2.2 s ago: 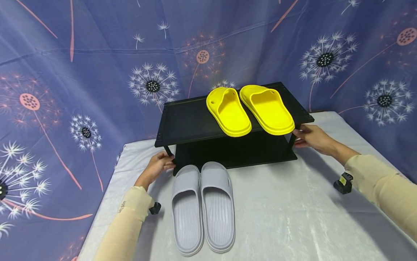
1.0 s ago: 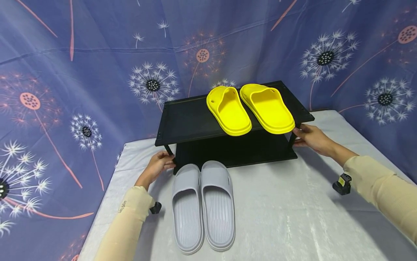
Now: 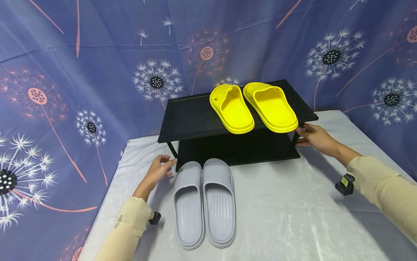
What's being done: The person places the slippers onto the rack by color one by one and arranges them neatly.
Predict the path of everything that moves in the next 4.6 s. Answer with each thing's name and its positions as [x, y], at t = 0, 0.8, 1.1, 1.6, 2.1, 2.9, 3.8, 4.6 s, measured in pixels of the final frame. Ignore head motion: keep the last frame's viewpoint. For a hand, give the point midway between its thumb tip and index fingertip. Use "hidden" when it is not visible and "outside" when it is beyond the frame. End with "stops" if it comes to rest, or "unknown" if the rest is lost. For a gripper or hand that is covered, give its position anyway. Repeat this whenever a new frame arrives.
left hand: [175, 159] [181, 170] [182, 176] [185, 187] [187, 203] [190, 206] [193, 209] [190, 208]

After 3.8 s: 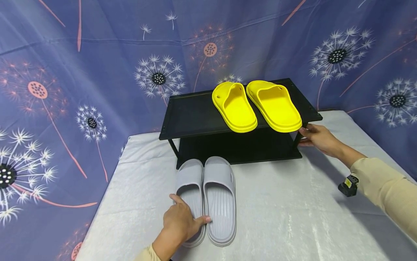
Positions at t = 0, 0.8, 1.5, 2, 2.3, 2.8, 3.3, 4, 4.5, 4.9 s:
gray left-foot slipper: [190, 201] [190, 201] [190, 201] [189, 199] [188, 197] [187, 195] [190, 189] [190, 184] stops
left hand: [194, 208] [191, 207] [189, 208] [185, 205] [184, 205] [184, 206] [187, 202] stops

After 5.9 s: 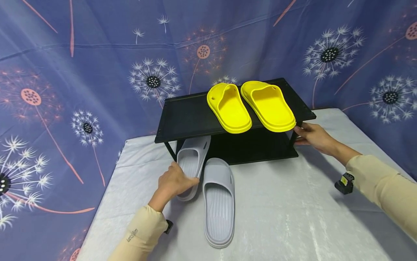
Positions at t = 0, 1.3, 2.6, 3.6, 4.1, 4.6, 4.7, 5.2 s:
gray left-foot slipper: [191, 164] [194, 148] [201, 146] stops
left hand: [190, 176] [195, 157] [201, 155] [201, 154] [205, 161] [212, 178] [214, 182] [222, 199]

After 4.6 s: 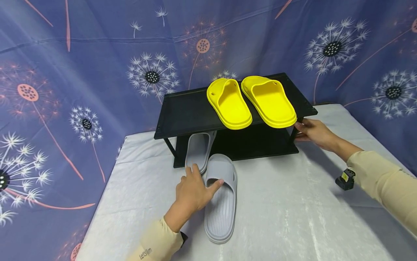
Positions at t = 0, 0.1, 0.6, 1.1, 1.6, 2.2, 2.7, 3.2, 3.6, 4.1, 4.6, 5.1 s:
gray right-foot slipper: [221, 198] [221, 198] [221, 198] [221, 198] [221, 198] [222, 197] [224, 196] [225, 194] [225, 187] [226, 178] [227, 171] [228, 165]
left hand: [212, 175] [214, 179] [222, 195] [225, 206] [225, 210] [223, 208] [224, 208] [225, 204] [225, 196] [226, 186] [228, 180] [228, 173]

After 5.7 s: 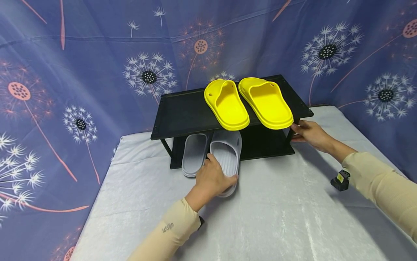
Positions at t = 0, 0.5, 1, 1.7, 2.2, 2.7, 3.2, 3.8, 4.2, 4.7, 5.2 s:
gray right-foot slipper: [225, 157] [226, 154] [227, 150] [227, 145] [227, 143] [227, 141] [227, 141] stops
left hand: [226, 165] [228, 161] [230, 157] [230, 152] [230, 150] [229, 148] stops

